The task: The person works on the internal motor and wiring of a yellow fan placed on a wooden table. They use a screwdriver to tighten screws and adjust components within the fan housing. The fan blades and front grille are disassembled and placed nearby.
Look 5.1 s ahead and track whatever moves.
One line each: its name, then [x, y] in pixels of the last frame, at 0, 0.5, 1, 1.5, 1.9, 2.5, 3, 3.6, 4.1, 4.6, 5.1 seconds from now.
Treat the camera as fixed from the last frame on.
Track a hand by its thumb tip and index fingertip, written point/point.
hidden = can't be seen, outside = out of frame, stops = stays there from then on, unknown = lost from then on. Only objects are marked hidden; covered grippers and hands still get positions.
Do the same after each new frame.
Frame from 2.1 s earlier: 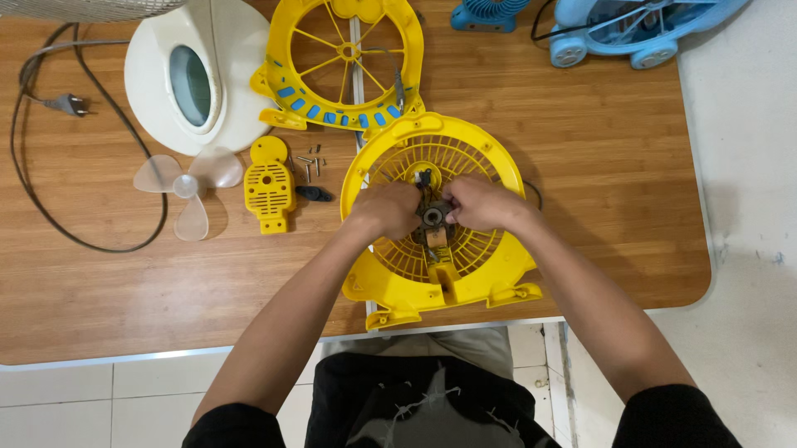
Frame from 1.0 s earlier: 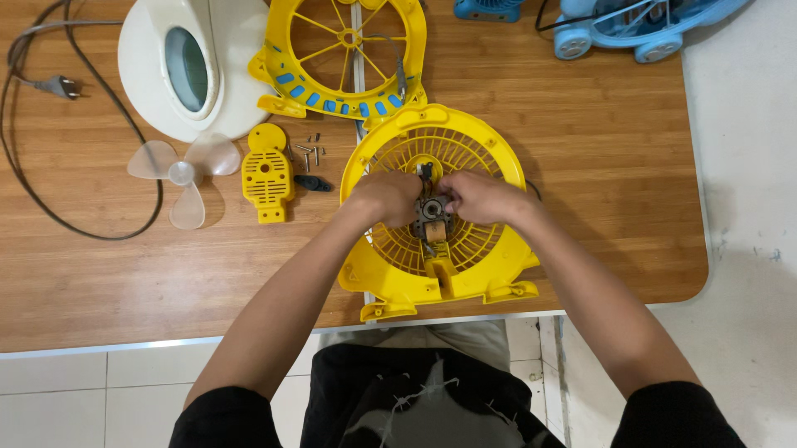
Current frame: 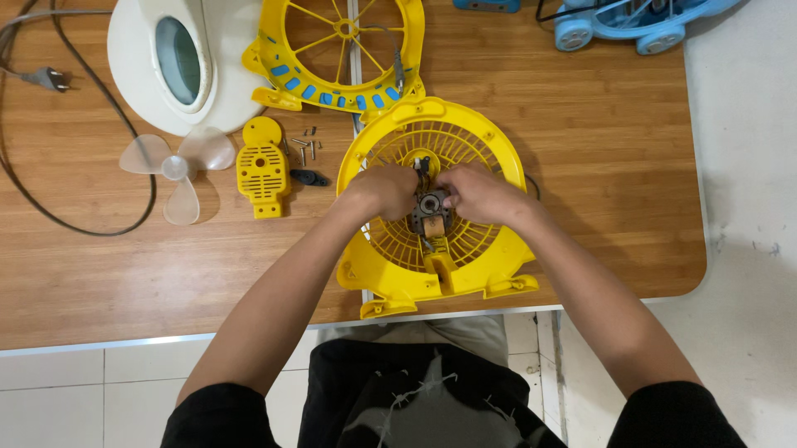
left hand: [406, 202]/[401, 199] [412, 204]/[400, 201] [399, 208]/[396, 205] [413, 213]/[407, 204] [405, 204]/[404, 199] [407, 202]/[414, 198] [415, 226]/[418, 189] [417, 233]/[412, 188] [417, 237]/[407, 198] [417, 235]/[410, 193] [418, 228]/[409, 200]

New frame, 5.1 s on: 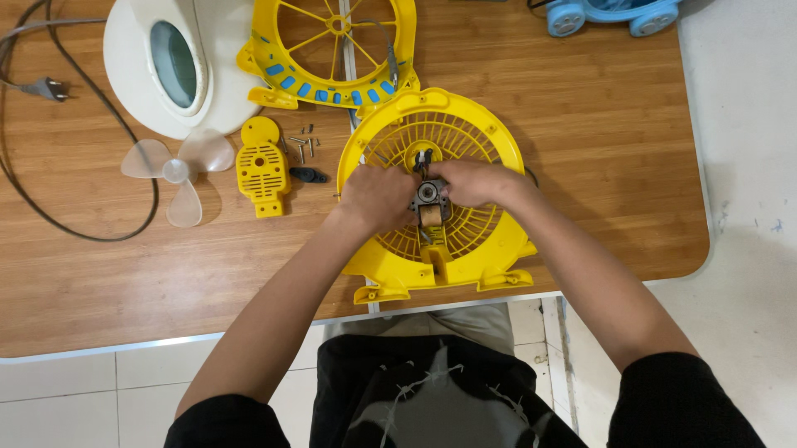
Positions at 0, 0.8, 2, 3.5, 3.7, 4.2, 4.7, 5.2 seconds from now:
black motor bracket: [308, 174] [308, 174] [308, 174] [308, 174] [308, 174] [308, 174] [309, 168] [404, 159]
left hand: [414, 223]/[405, 195] [415, 225]/[406, 193] [412, 212]/[412, 188] [413, 189]/[419, 157] [372, 168]/[367, 146] [299, 181]/[309, 166] [307, 181]/[301, 164] [404, 174]/[401, 140]
right hand: [445, 193]/[428, 180] [445, 194]/[429, 180] [445, 194]/[435, 183] [438, 169]/[428, 154] [402, 163]/[389, 146] [333, 176]/[323, 159] [350, 154]/[338, 141] [425, 166]/[419, 146]

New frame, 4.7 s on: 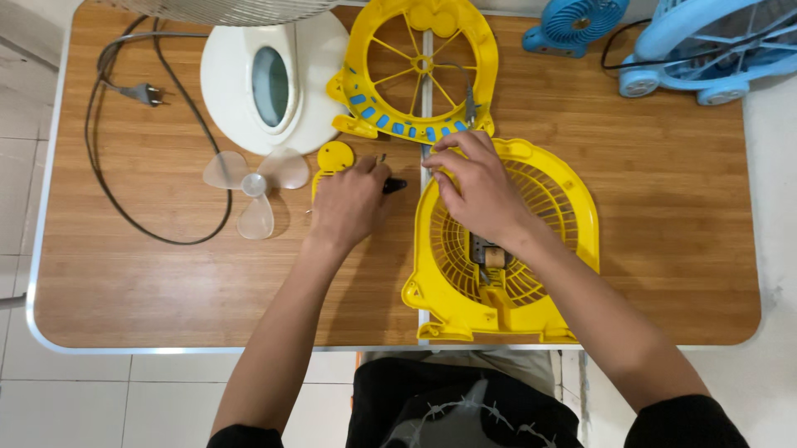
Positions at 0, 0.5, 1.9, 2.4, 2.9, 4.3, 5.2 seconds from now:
black motor bracket: [392, 185] [488, 187] [503, 221] [503, 222] [497, 223] stops
left hand: [384, 197]/[380, 182] [483, 200]/[484, 170] [489, 232]/[493, 214] [490, 231]/[486, 214] [483, 226]/[481, 212] [474, 221]/[475, 215] [486, 217]/[488, 203]
right hand: [437, 177]/[428, 165] [501, 195]/[499, 177] [511, 230]/[509, 214] [512, 229]/[509, 214] [508, 231]/[505, 218] [499, 224]/[500, 219] [502, 224]/[502, 211]

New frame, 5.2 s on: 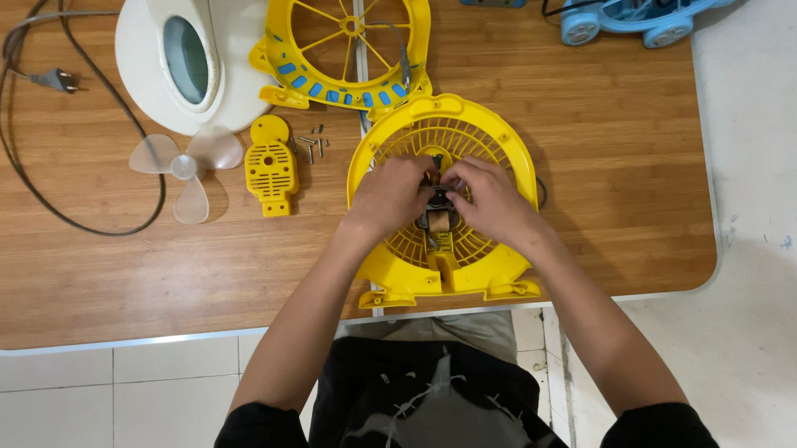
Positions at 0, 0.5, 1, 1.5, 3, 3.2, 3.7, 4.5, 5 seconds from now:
left hand: [429, 191]/[431, 176] [426, 206]/[422, 185] [426, 237]/[419, 190] [426, 230]/[421, 180] [317, 172]/[317, 167] [321, 174]/[317, 168] [345, 156]/[327, 151] [436, 191]/[432, 167] [437, 204]/[427, 183]
right hand: [447, 196]/[447, 183] [454, 222]/[447, 172] [454, 238]/[451, 181] [451, 227]/[450, 173] [379, 143]/[368, 129] [395, 137]/[386, 124] [443, 160]/[438, 142] [462, 179]/[459, 163] [459, 189]/[457, 179]

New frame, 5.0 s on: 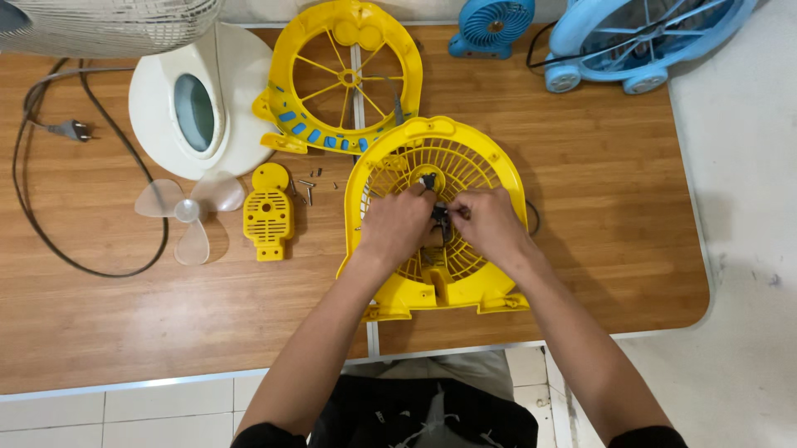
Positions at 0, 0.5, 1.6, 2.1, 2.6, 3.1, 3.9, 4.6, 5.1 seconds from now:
right hand: [452, 214]/[450, 205] [454, 214]/[449, 213] [445, 242]/[432, 213] [449, 246]/[447, 224] [447, 247]/[446, 226] [447, 247]/[442, 227] [446, 248]/[435, 226] stops

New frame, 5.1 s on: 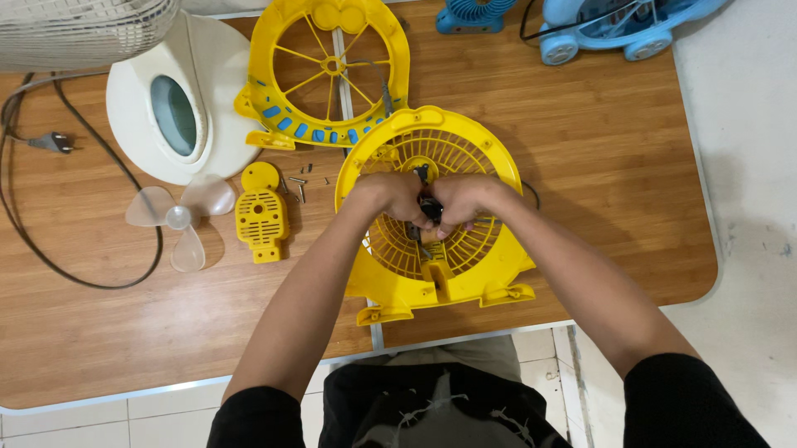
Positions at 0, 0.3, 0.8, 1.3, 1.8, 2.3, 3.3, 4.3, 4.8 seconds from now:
left hand: [427, 232]/[416, 209] [424, 232]/[411, 209] [423, 231]/[411, 214] [420, 235]/[416, 211] [404, 224]/[404, 205] [404, 212]/[405, 204] [405, 203]/[404, 203] [399, 214]/[399, 204] [400, 215]/[400, 205]
right hand: [440, 238]/[429, 215] [437, 236]/[433, 221] [435, 223]/[447, 222] [433, 233]/[436, 222] [430, 227]/[440, 223] [431, 230]/[419, 217] stops

